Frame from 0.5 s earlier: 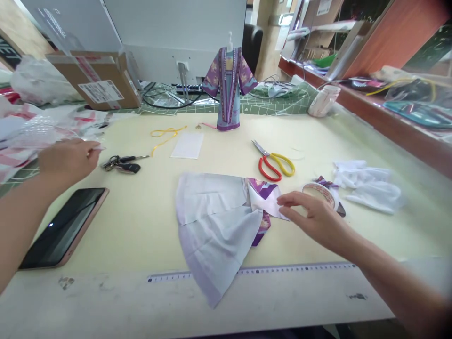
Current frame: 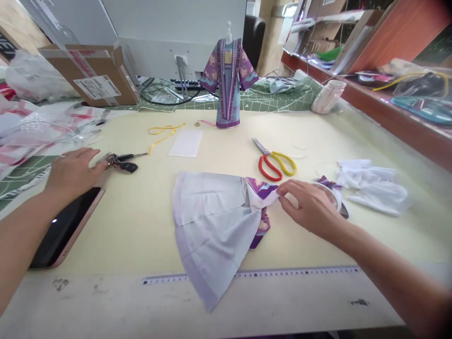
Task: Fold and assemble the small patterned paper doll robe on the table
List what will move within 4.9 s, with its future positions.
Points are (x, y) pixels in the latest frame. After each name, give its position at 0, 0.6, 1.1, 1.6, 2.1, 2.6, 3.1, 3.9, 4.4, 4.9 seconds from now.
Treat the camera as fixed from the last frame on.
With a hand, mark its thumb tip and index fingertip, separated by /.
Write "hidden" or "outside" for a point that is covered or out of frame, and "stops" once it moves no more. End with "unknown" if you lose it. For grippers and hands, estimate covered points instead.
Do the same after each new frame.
purple and blue patterned doll robe: (220, 221) (223, 235) (217, 211) (204, 212) (204, 212) (204, 212) (195, 209) (193, 202) (192, 196) (165, 179)
left hand: (110, 159)/(103, 148) (242, 207)/(235, 195) (204, 190)/(212, 184) (192, 183)/(198, 182) (204, 185)/(208, 191) (201, 182)/(188, 172) (204, 179)/(206, 179) (198, 170)/(204, 164) (191, 161)/(195, 161) (143, 146)/(145, 144)
right hand: (284, 197)/(280, 198) (237, 165)/(232, 165) (246, 173)/(241, 168) (247, 184)/(242, 182) (231, 176)/(225, 177) (230, 172)/(224, 175) (234, 173)/(229, 171) (222, 167)/(222, 172) (219, 163)/(216, 167) (197, 139)/(194, 141)

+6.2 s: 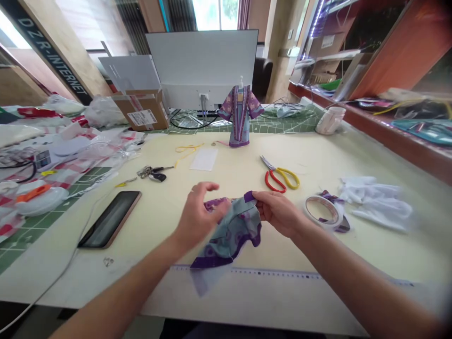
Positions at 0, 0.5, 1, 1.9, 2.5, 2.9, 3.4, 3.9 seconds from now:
purple and blue patterned doll robe: (230, 231) (236, 221) (216, 198) (224, 204) (211, 207) (206, 213) (214, 212) (212, 169)
left hand: (228, 202)/(219, 188) (232, 222)/(243, 218) (187, 159)/(184, 158) (199, 173)/(197, 172) (183, 184)/(184, 182) (199, 186)/(207, 199) (206, 201)/(210, 201) (184, 160)/(187, 155)
right hand: (251, 191)/(247, 201) (252, 191)/(245, 201) (277, 163)/(276, 174) (261, 159)/(268, 162) (233, 172)/(234, 176) (215, 206)/(212, 210) (240, 192)/(241, 193) (242, 146)/(242, 140)

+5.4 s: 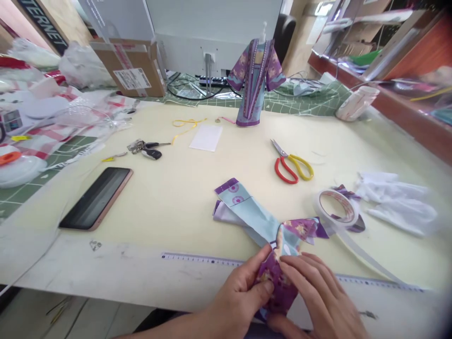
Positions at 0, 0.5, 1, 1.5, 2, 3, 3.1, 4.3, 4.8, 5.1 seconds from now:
purple and blue patterned doll robe: (265, 231) (271, 232) (259, 213) (217, 194) (239, 210) (237, 215) (236, 216) (259, 239) (282, 240) (280, 236)
left hand: (280, 282)/(275, 243) (253, 235)/(257, 216) (218, 166)/(221, 164) (212, 125)/(211, 124) (222, 173)/(221, 168) (200, 209)/(215, 205) (200, 213)/(215, 207) (238, 259)/(252, 256) (288, 280)/(292, 283) (305, 291)/(302, 301)
right hand: (280, 303)/(280, 269) (319, 271)/(309, 266) (324, 227)/(322, 224) (295, 183)/(295, 170) (298, 205)/(291, 189) (241, 251)/(233, 257) (242, 252)/(233, 259) (299, 277)/(288, 276) (330, 296)/(321, 278) (326, 310)/(309, 292)

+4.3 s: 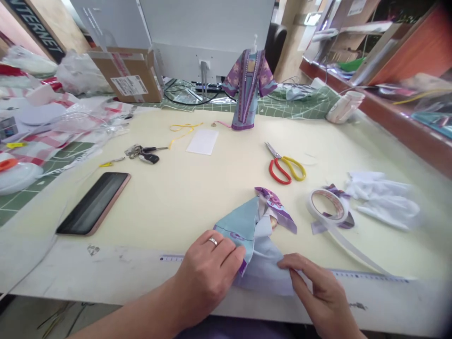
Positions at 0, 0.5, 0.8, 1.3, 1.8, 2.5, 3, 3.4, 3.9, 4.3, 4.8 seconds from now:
purple and blue patterned doll robe: (254, 237) (274, 237) (274, 234) (290, 262) (334, 284) (242, 207) (226, 242) (233, 237) (233, 207) (248, 195) (231, 232)
left hand: (234, 256)/(247, 253) (281, 274)/(284, 277) (297, 284)/(295, 294) (290, 249)/(302, 241) (265, 212)/(264, 216) (179, 223)/(192, 227) (211, 196)/(212, 197) (214, 195)/(214, 198) (215, 170)/(212, 175) (190, 207)/(198, 209) (189, 255)/(197, 255)
right hand: (292, 272)/(282, 272) (320, 288)/(312, 272) (316, 300)/(301, 286) (327, 285)/(325, 287) (429, 328)/(428, 336) (324, 250)/(327, 251) (294, 200)/(297, 205) (278, 196)/(281, 198) (289, 174)/(290, 176) (332, 233)/(327, 228) (287, 252)/(288, 256)

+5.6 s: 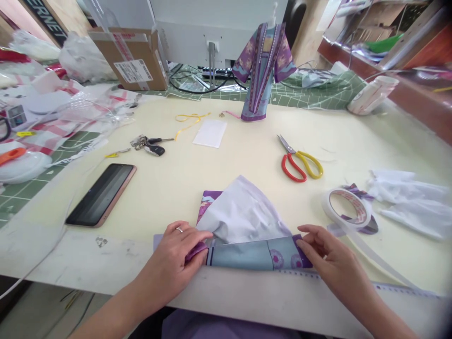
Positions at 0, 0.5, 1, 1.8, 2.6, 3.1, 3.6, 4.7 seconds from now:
purple and blue patterned doll robe: (242, 231) (241, 231) (242, 231) (239, 228) (245, 230) (243, 229) (241, 229) (253, 227)
left hand: (203, 246)/(213, 237) (206, 249)/(210, 230) (200, 226)/(200, 220) (201, 232)/(210, 236) (203, 238)/(219, 234) (203, 238)/(218, 234) (203, 236)/(214, 235) (249, 223)/(250, 218)
right hand: (299, 241)/(298, 233) (298, 243)/(300, 227) (245, 180)/(239, 178) (289, 206)/(281, 207) (282, 204)/(282, 198) (283, 205)/(283, 205) (287, 208)/(289, 213) (281, 195)/(285, 200)

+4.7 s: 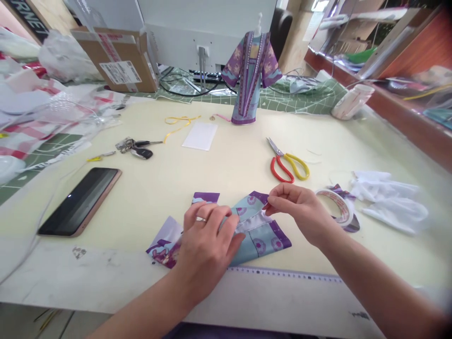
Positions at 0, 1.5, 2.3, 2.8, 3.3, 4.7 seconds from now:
purple and blue patterned doll robe: (239, 231) (244, 228) (246, 228) stops
left hand: (235, 227)/(236, 221) (242, 230)/(251, 235) (246, 234)/(254, 237) stops
right hand: (266, 197)/(271, 202) (286, 217)/(287, 223) (288, 226)/(290, 232) (288, 222)/(289, 227) stops

